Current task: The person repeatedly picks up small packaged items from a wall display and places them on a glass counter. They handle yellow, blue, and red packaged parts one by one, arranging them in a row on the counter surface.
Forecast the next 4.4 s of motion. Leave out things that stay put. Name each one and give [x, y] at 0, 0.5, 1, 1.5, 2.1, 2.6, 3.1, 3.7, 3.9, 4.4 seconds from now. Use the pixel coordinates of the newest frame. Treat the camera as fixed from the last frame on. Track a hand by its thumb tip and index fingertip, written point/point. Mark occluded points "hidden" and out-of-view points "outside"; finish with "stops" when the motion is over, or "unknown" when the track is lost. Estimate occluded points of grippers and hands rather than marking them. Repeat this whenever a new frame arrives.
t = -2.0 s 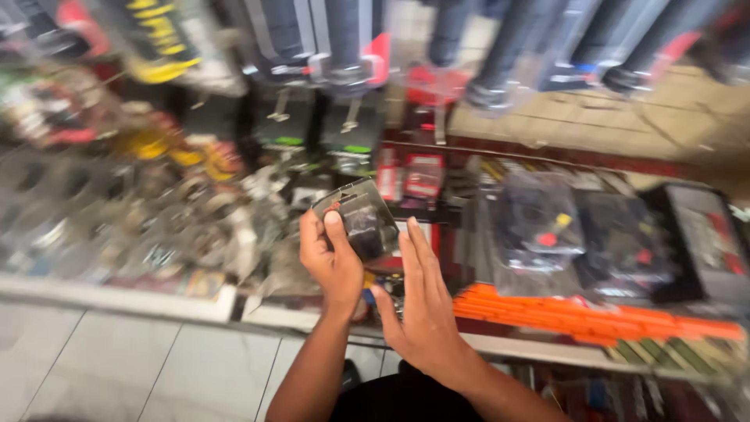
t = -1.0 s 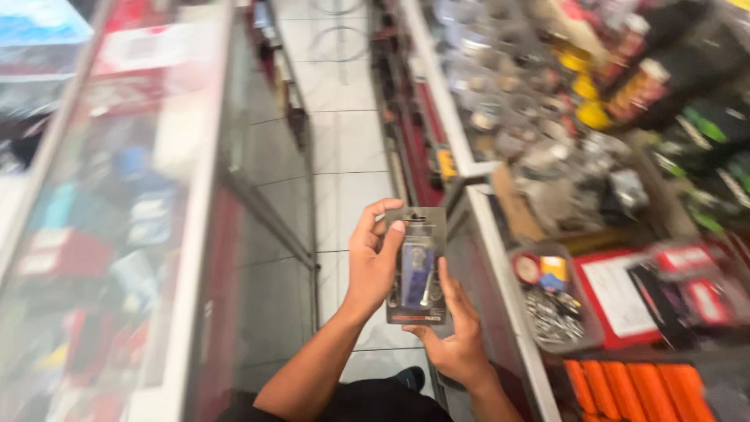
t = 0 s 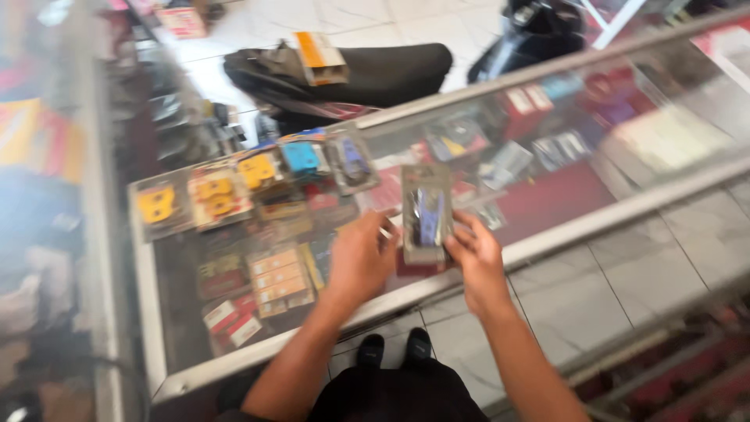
blue part in grey blister pack: [427, 215] [327, 157] [344, 131] stops
left hand: [398, 231]/[394, 213] [301, 194]/[293, 162] [332, 187]/[328, 159] [502, 313]/[508, 310] [652, 405]/[657, 405] outside unknown
right hand: [448, 239]/[451, 212] [348, 166]/[344, 158] [379, 160]/[387, 142] [554, 294]/[552, 287] outside outside outside unknown

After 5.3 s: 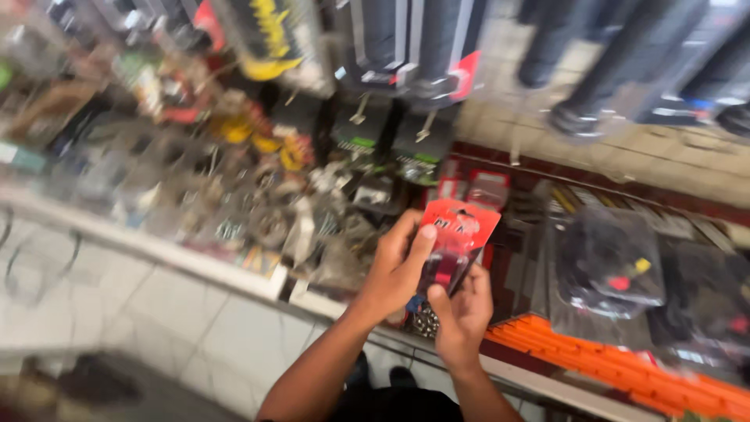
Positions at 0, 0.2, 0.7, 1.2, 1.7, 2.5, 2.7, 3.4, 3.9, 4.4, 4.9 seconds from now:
red part in red blister pack: [451, 246] [403, 284] [309, 405] outside outside outside outside outside outside stops
left hand: [435, 227]/[439, 231] [377, 285]/[377, 288] outside outside outside unknown
right hand: [434, 286]/[457, 256] [401, 330]/[420, 282] [338, 406]/[318, 376] outside outside outside outside unknown

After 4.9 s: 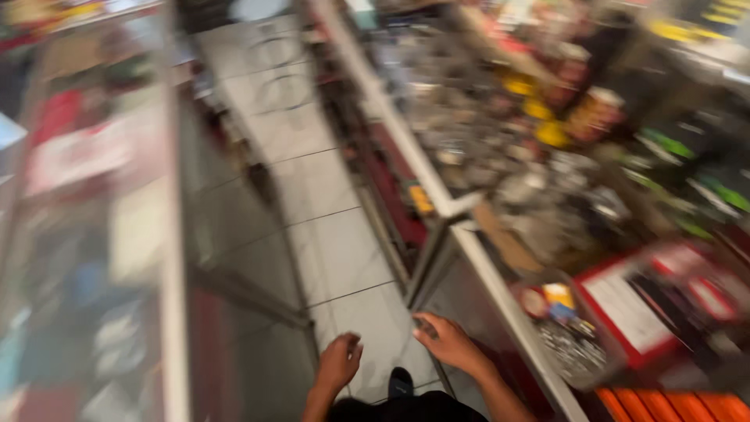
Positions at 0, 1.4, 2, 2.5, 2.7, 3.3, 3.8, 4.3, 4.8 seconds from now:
black and green Luximos box: hidden [702, 138] [698, 185] [640, 190] [562, 201] [370, 272] outside outside outside
left hand: [363, 344]/[360, 337] [730, 138]/outside outside [588, 220]/[627, 162] [525, 233]/[551, 175] [380, 311]/[355, 259] outside outside outside
right hand: [416, 333]/[415, 317] [649, 207]/[704, 190] [641, 222]/[704, 202] [594, 236]/[660, 215] [531, 250]/[584, 227] [389, 311]/[396, 263] outside/[264, 394] outside outside

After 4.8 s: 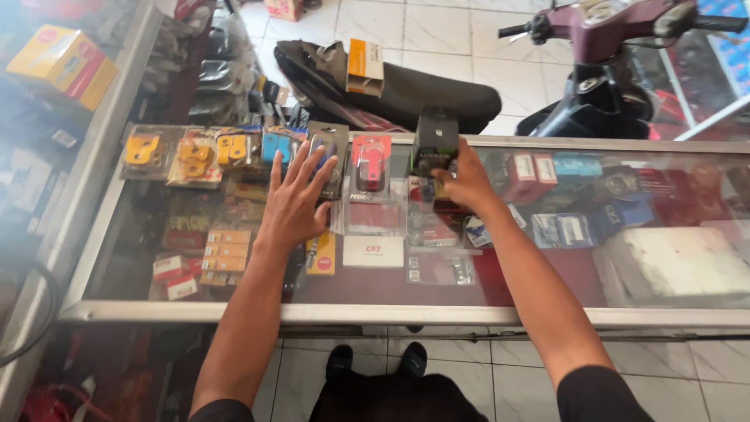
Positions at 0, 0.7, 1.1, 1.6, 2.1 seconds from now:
black and green Luximos box: [436, 143] [409, 136] [409, 136] [409, 136] [418, 136]
left hand: [328, 207]/[333, 159] [317, 212]/[326, 172] [324, 209]/[335, 170] [326, 204]/[338, 171] [328, 206]/[342, 172]
right hand: [435, 174]/[450, 137] [414, 168]/[435, 129] [368, 208]/[366, 173] [376, 209]/[377, 173] [418, 175]/[439, 132]

